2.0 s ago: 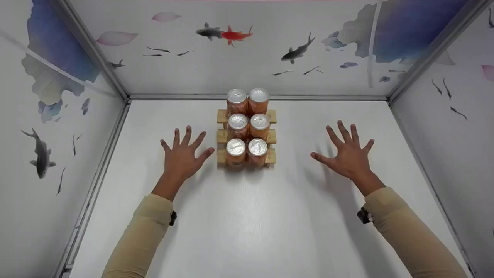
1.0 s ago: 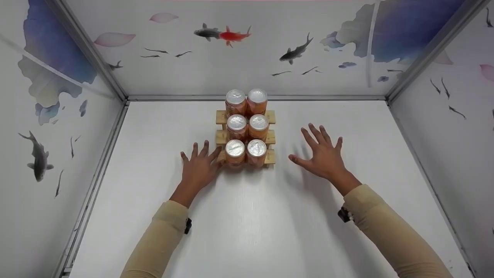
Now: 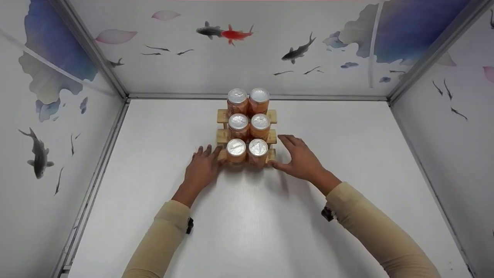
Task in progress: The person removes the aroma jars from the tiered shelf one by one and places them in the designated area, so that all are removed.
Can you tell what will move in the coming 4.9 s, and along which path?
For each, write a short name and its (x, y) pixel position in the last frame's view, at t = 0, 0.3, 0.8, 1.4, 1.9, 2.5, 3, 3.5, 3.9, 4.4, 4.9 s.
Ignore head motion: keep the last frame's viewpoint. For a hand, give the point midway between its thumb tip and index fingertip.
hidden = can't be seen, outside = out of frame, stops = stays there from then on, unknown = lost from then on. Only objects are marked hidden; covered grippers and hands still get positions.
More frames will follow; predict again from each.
orange can with silver lid: (258, 152) (258, 152) (258, 152) (258, 152) (257, 152) (258, 152) (267, 151) (282, 149) (289, 147) (295, 143) (297, 140)
right hand: (277, 150) (271, 152) (264, 153) (259, 153) (259, 152) (260, 151) (269, 151) (283, 149) (291, 147) (297, 142) (298, 139)

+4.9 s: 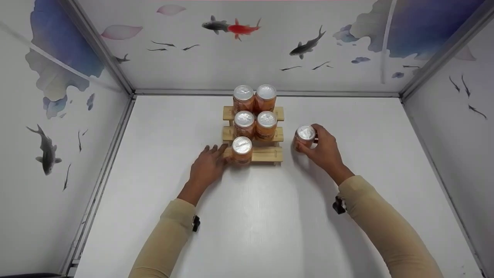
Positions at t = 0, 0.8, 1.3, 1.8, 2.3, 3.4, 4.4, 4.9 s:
right hand: (306, 137) (307, 137) (308, 137) (308, 137) (310, 135) (304, 134) (283, 142) (274, 145)

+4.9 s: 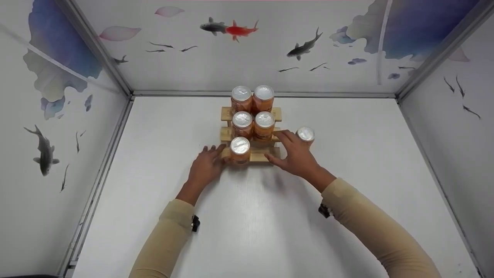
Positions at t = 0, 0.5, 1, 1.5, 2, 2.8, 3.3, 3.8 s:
right hand: (272, 146) (266, 150) (258, 151) (252, 152) (248, 151) stops

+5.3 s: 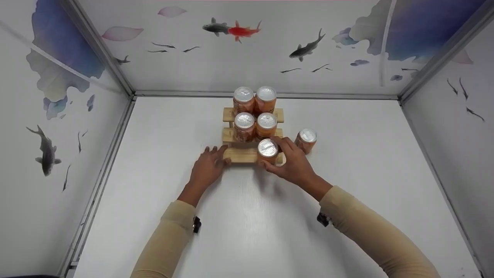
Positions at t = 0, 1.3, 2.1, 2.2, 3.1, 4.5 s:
orange can with silver lid: (267, 152) (296, 154) (310, 154) (312, 154) (325, 149) (325, 140)
right hand: (270, 152) (298, 154) (313, 154) (314, 154) (328, 148) (328, 139)

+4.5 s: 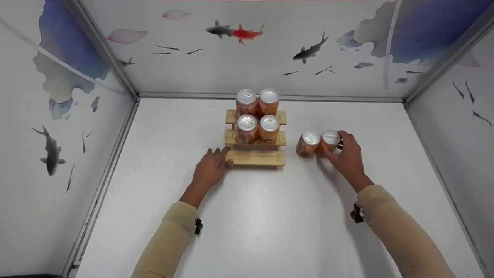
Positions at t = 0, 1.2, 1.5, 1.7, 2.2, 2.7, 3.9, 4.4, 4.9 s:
right hand: (331, 141) (333, 140) (333, 136) (330, 133) (316, 127) (296, 126) (271, 127) stops

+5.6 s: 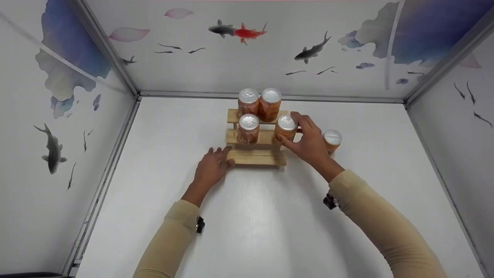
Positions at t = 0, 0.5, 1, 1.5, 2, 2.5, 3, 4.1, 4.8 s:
orange can with silver lid: (286, 128) (296, 128) (310, 127) (325, 125) (336, 124) (344, 124) (353, 124) (353, 138) (349, 144)
right hand: (287, 126) (298, 125) (313, 125) (327, 123) (339, 120) (347, 120) (356, 120) (355, 136) (352, 141)

